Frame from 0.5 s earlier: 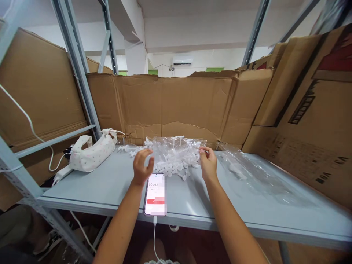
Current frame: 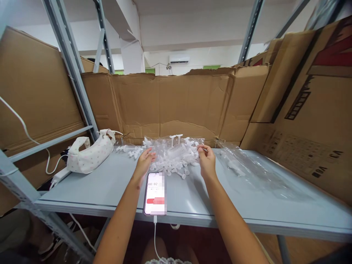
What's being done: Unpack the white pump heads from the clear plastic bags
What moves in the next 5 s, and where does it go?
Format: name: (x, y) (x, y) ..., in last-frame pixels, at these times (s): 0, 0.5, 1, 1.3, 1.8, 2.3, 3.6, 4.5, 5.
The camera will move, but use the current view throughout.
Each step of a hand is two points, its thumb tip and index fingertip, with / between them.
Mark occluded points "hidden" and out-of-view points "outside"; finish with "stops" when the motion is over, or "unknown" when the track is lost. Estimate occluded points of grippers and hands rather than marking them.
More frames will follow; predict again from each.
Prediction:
clear plastic bag: (177, 151) (177, 152) (179, 148) (183, 147) (201, 141) (194, 137) (208, 133) (200, 140) (176, 154)
clear graduated pump barrel: (175, 153) (168, 157) (169, 154) (168, 154) (154, 145) (153, 144) (171, 164) (177, 173) hidden
white pump plunger: hidden hidden hidden hidden (163, 135) (161, 134) (187, 162) (191, 177) hidden
left hand: (154, 153)/(152, 148) (157, 154)/(156, 157) (164, 165)/(158, 146) (161, 162)/(160, 150) (151, 154)/(148, 146) (150, 153)/(146, 146) (161, 165)/(161, 165) (165, 171)/(166, 171) unknown
right hand: (199, 148)/(198, 148) (203, 145)/(198, 143) (194, 149)/(197, 138) (199, 147)/(201, 139) (216, 144)/(222, 138) (201, 142)/(211, 131) (224, 140)/(233, 133) (216, 146)/(222, 142) (193, 150)/(195, 144)

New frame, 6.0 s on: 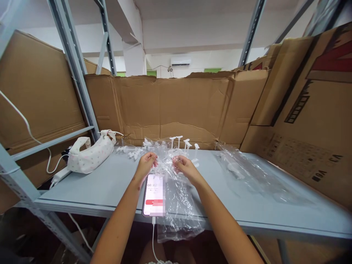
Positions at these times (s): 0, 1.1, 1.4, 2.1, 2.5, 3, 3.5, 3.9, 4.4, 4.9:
clear plastic bag: (177, 197) (171, 177) (173, 156) (182, 142) (178, 142) (169, 142) (172, 137) (188, 133) (231, 141) (248, 164)
left hand: (157, 155)/(157, 159) (154, 153)/(154, 156) (162, 159)/(160, 162) (160, 165)/(164, 161) (161, 158)/(164, 156) (158, 155)/(153, 146) (161, 159)/(157, 159) (168, 172)/(168, 163) (170, 183)/(171, 172) (171, 182)/(171, 172)
right hand: (173, 161)/(174, 162) (178, 156)/(179, 160) (186, 151)/(184, 153) (190, 151)/(189, 152) (183, 155)/(185, 145) (176, 162)/(182, 147) (180, 156)/(179, 154) (196, 149)/(195, 149) (245, 153)/(248, 150) (272, 157)/(272, 159)

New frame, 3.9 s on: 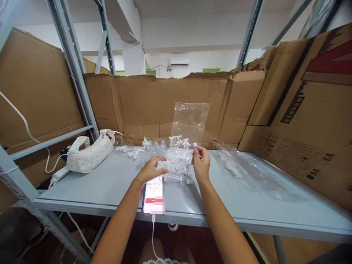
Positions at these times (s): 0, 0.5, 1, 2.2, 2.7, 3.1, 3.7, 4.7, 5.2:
clear plastic bag: (188, 132) (229, 140) (245, 163) stops
clear graduated pump barrel: (175, 177) (173, 176) (173, 176) (174, 147) (166, 152) (168, 155) (170, 155) (170, 158) (172, 155)
white pump plunger: (190, 180) (189, 181) (188, 179) (177, 134) (183, 141) (184, 150) (188, 149) (188, 155) (191, 154)
left hand: (168, 171)/(167, 162) (169, 181)/(170, 172) (170, 180)/(170, 171) (157, 154)/(156, 149) (161, 159)/(160, 155) (160, 159)/(160, 158) (162, 160)/(161, 165) (159, 157)/(153, 167) (162, 159)/(161, 155)
right hand: (195, 149)/(194, 149) (243, 152)/(245, 149) (269, 156)/(268, 157) (168, 153)/(172, 144) (171, 147)/(172, 147) (172, 152)/(175, 153) (174, 154)/(176, 154) (173, 158)/(174, 156) (177, 154)/(177, 153)

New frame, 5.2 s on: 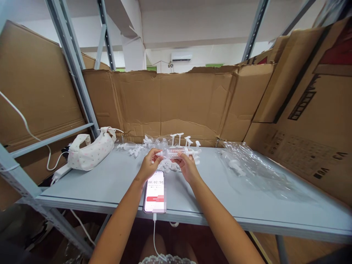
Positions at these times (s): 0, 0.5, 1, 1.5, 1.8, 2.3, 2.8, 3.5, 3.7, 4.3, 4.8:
clear graduated pump barrel: (173, 153) (175, 153) (174, 152) (174, 153) (174, 153) (176, 153) (176, 153) (172, 157) (172, 156) (164, 152) (149, 148)
small white nozzle cap: (159, 154) (161, 155) (159, 154) (159, 155) (158, 157) (165, 163) hidden hidden hidden hidden hidden
left hand: (163, 157)/(162, 153) (163, 157)/(163, 152) (164, 158)/(162, 151) (163, 157)/(160, 151) (159, 153)/(158, 160) (165, 165)/(166, 164) (163, 160)/(166, 157) (168, 163)/(167, 153) (168, 163)/(167, 153) (162, 156)/(156, 148) (153, 151)/(145, 142)
right hand: (179, 152)/(179, 151) (178, 153)/(180, 151) (178, 153)/(180, 151) (178, 152)/(180, 151) (178, 153)/(178, 152) (181, 151)/(183, 151) (181, 150)/(183, 151) (180, 150)/(179, 154) (180, 150)/(179, 154) (192, 145)/(183, 151) (196, 144)/(190, 151)

